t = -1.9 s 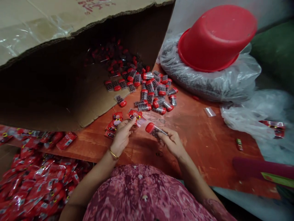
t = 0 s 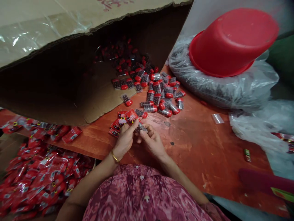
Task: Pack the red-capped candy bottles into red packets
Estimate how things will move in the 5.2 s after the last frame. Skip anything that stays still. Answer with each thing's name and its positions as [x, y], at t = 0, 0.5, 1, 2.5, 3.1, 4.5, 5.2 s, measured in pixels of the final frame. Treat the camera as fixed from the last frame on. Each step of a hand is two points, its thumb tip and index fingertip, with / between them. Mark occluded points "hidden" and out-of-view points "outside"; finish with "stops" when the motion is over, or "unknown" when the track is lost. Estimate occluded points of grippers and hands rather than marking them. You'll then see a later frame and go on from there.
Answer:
red candy packet: [131, 117] [80, 134] hidden hidden hidden hidden hidden
red candy packet: hidden hidden [122, 117] [143, 110] [135, 119] [141, 122] [141, 124]
red-capped candy bottle: [142, 114] [139, 113] [151, 125] hidden [159, 122] [153, 136] [154, 137]
left hand: [141, 120]/[144, 120] [93, 134]/[95, 136] [109, 127]/[110, 122] [129, 117]/[122, 110] [141, 118]/[136, 122] [147, 117]/[143, 122] [145, 119]/[142, 123]
right hand: [140, 131]/[140, 129] [131, 120]/[135, 114] [157, 126]/[150, 122] [149, 111]/[149, 121] [142, 120]/[141, 130] [158, 137]/[153, 137] [159, 137]/[154, 137]

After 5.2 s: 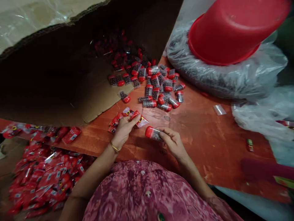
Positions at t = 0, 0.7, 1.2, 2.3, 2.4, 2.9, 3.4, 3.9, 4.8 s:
red candy packet: [139, 120] [137, 120] [140, 122] [144, 125] [143, 124] [139, 121] [140, 122] [137, 112] [131, 113]
red-capped candy bottle: [153, 133] [151, 133] [150, 133] [156, 120] [156, 118] [163, 125] [151, 130] [144, 122] [139, 123]
right hand: [158, 133]/[153, 133] [156, 133]/[150, 133] [154, 132]/[148, 132] [155, 122]/[151, 131] [155, 121]/[152, 122] [165, 127]/[163, 127] [154, 129]/[155, 130] [147, 123]/[147, 123] [143, 123]/[141, 122]

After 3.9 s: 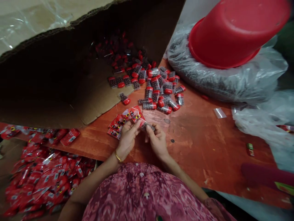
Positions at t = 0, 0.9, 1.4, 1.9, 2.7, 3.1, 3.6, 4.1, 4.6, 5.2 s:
red candy packet: [136, 115] [131, 115] [119, 126] [49, 164] hidden hidden hidden hidden hidden hidden
red candy packet: hidden hidden hidden [129, 117] [123, 120] [136, 112] [137, 122] stops
red-capped candy bottle: [164, 109] [164, 109] [164, 109] [152, 112] [152, 111] [152, 111] [152, 111] [152, 112] [156, 120] [146, 135]
left hand: [143, 120]/[139, 120] [141, 118]/[144, 121] [127, 133]/[129, 134] [66, 156]/[67, 162] [123, 127]/[120, 119] [130, 114]/[133, 120] [139, 125]/[138, 130] [134, 118]/[131, 124] [133, 118]/[131, 124] [136, 121]/[135, 126]
right hand: [147, 125]/[147, 126] [142, 126]/[141, 125] [129, 132]/[137, 126] [155, 115]/[153, 109] [135, 119]/[132, 119] [138, 120]/[136, 117] [139, 125]/[142, 132] [148, 113]/[150, 111] [154, 122]/[160, 117] [148, 139]/[146, 138]

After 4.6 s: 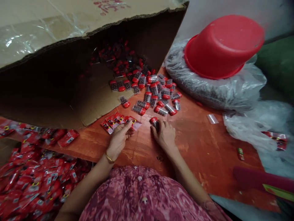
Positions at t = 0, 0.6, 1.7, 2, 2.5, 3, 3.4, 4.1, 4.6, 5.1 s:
red candy packet: [133, 124] [135, 125] [134, 117] [132, 120] [130, 118] [129, 118] [130, 124] hidden hidden hidden
red-capped candy bottle: [155, 123] [146, 137] [142, 126] [142, 128] [140, 126] [138, 126] hidden hidden hidden hidden
red candy packet: hidden hidden hidden hidden hidden hidden hidden [122, 120] [123, 119] [131, 120]
red-capped candy bottle: [161, 110] [161, 110] [161, 110] [161, 110] [161, 110] [161, 110] [161, 110] [145, 121] stops
left hand: [134, 121]/[131, 126] [137, 124]/[135, 129] [139, 123]/[140, 132] [142, 124]/[143, 128] [141, 122]/[141, 124] [139, 120]/[143, 128] [140, 131]/[139, 133] [86, 142]/[87, 141] [122, 118]/[123, 117] [128, 119]/[130, 115]
right hand: [153, 126]/[158, 121] [148, 141]/[146, 140] [146, 126]/[143, 130] [142, 128]/[141, 130] [140, 128]/[139, 132] [141, 130]/[136, 133] [133, 133]/[139, 136] [143, 124]/[146, 116] [143, 125]/[145, 116] [136, 123]/[134, 123]

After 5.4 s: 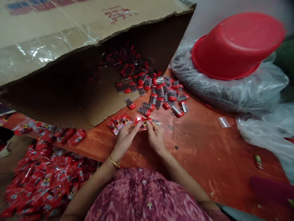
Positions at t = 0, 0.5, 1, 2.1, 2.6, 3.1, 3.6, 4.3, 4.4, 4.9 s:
red candy packet: [142, 123] [134, 125] [134, 124] hidden [140, 123] [141, 122] [138, 121] [37, 171] hidden hidden
red-capped candy bottle: [152, 122] [153, 122] [151, 125] [150, 136] [147, 135] [148, 130] [144, 128] hidden hidden hidden
red-capped candy bottle: [144, 111] [144, 111] [144, 111] [144, 111] [144, 111] [144, 111] [144, 111] [144, 122] [145, 124] [146, 122]
left hand: [141, 124]/[139, 123] [136, 121]/[134, 127] [134, 119]/[132, 124] unknown
right hand: [146, 122]/[146, 131] [148, 127]/[150, 122] [154, 128]/[152, 123] [155, 133]/[151, 140] [153, 135]/[147, 136] [155, 131]/[150, 129] [145, 133]/[145, 128] [150, 123]/[141, 119] [151, 126]/[144, 121] [148, 130]/[146, 127]

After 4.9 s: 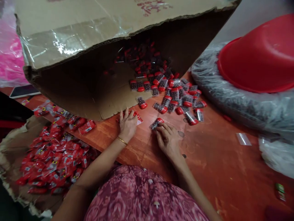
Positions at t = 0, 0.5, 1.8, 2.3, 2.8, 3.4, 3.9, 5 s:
red candy packet: [137, 118] [145, 117] [143, 122] [146, 127] [148, 123] [148, 120] [146, 117] [94, 129]
red-capped candy bottle: [157, 124] [159, 122] [164, 125] [156, 141] [156, 136] [155, 131] [154, 127] hidden
left hand: [135, 119]/[139, 117] [144, 119]/[147, 116] [143, 121]/[140, 122] [148, 127]/[147, 128] [156, 133]/[153, 130] [153, 126]/[154, 132] [154, 125]/[155, 128] [98, 132]/[94, 130]
right hand: [157, 132]/[155, 129] [148, 123]/[144, 122] [165, 128]/[162, 124] [157, 134]/[154, 141] [159, 134]/[153, 136] [159, 130]/[158, 128] [155, 129]/[155, 127] [159, 112]/[156, 105]

